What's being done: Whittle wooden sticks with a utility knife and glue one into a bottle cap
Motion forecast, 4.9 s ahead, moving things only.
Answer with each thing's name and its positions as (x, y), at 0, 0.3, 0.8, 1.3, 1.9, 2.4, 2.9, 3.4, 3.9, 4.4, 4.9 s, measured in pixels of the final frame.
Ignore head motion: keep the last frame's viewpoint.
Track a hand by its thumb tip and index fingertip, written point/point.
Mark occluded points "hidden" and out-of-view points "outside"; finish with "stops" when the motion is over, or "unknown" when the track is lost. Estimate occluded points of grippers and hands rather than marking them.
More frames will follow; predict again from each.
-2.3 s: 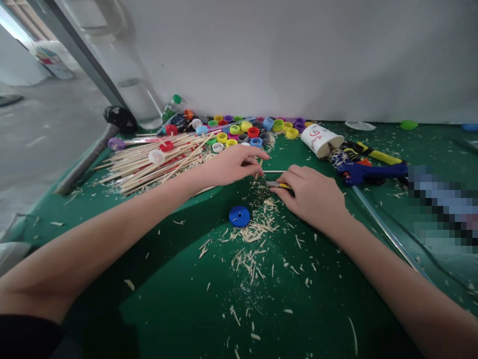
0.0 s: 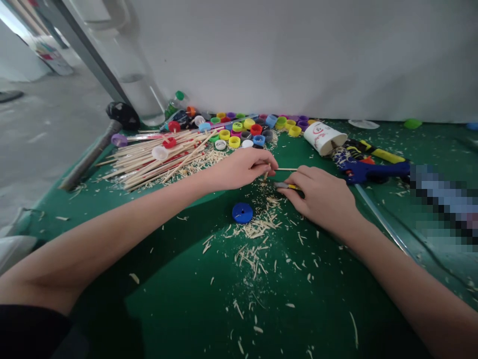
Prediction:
yellow utility knife: (292, 186) (290, 189) (290, 189) (287, 191) (288, 189) (286, 188) (284, 187) (281, 185) (279, 185) (285, 200) (285, 200)
left hand: (270, 169)/(278, 174) (276, 175)/(270, 180) (269, 170)/(276, 175) (275, 174)/(268, 177) (268, 171)/(274, 175) (271, 173)/(272, 175) (272, 172)/(270, 175) (274, 172)/(272, 176) (265, 174)/(267, 176) (267, 177)/(270, 170) (319, 273)/(308, 271)
right hand: (280, 190)/(289, 190) (279, 190)/(290, 192) (280, 191)/(288, 191) (278, 193)/(286, 193) (277, 191)/(286, 191) (275, 190)/(285, 191) (273, 188)/(281, 189) (269, 188)/(276, 190) (268, 190)/(278, 192) (279, 198)/(285, 199) (279, 199)/(284, 200)

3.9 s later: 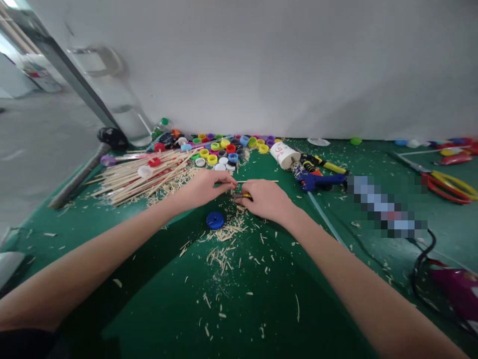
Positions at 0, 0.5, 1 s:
yellow utility knife: (246, 195) (251, 207) (250, 207)
left hand: (232, 187)/(236, 188) (229, 190)/(234, 185) (258, 259)/(256, 261)
right hand: (238, 200)/(246, 202) (245, 206)/(252, 207) (245, 207)/(251, 208)

